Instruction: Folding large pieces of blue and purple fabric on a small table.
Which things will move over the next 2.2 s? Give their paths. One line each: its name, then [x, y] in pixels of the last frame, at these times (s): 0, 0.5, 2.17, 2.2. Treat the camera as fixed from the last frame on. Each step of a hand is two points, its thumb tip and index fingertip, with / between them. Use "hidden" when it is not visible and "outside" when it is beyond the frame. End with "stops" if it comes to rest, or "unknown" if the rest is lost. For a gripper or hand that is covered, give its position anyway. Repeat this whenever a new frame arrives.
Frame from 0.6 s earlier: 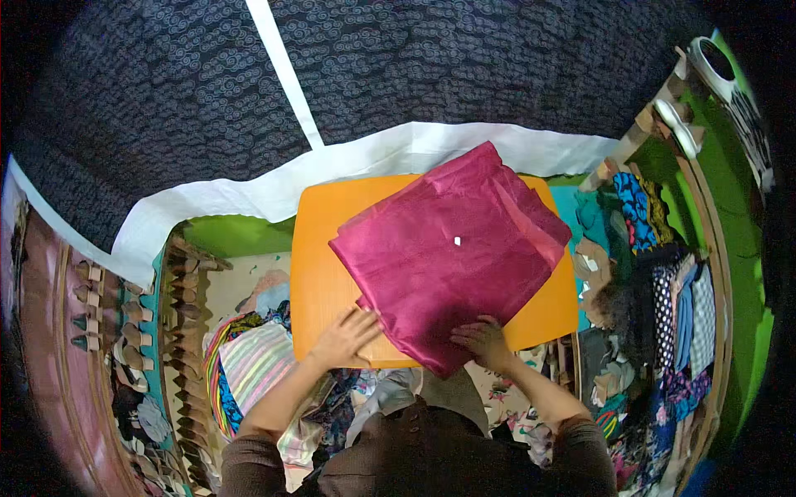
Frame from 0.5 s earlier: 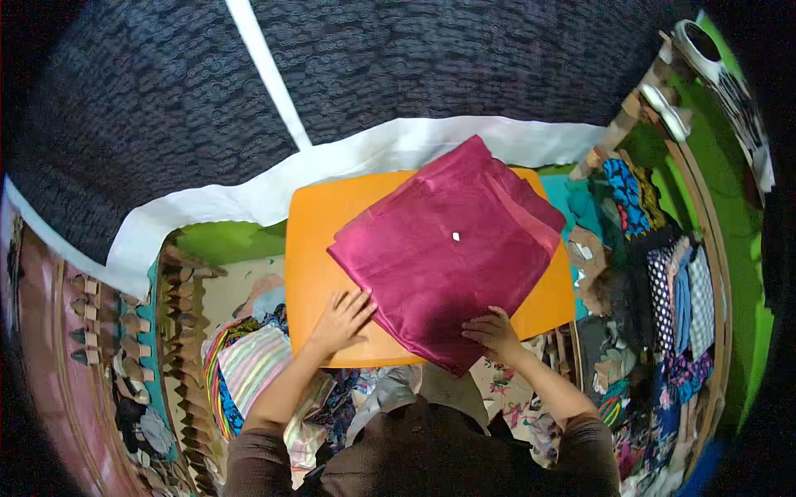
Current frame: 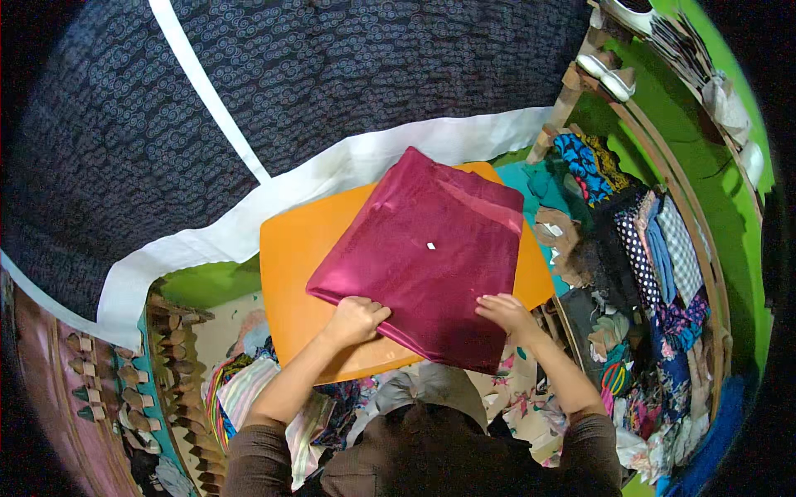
magenta satin fabric: [425, 258] [457, 239] [448, 213] [447, 212]
left hand: [377, 323]/[382, 314] [415, 306]/[412, 264] [392, 237]/[386, 233] [391, 235]/[385, 232]
right hand: [500, 329]/[481, 305] [524, 288]/[526, 275] [517, 205]/[534, 202] [516, 205]/[532, 202]

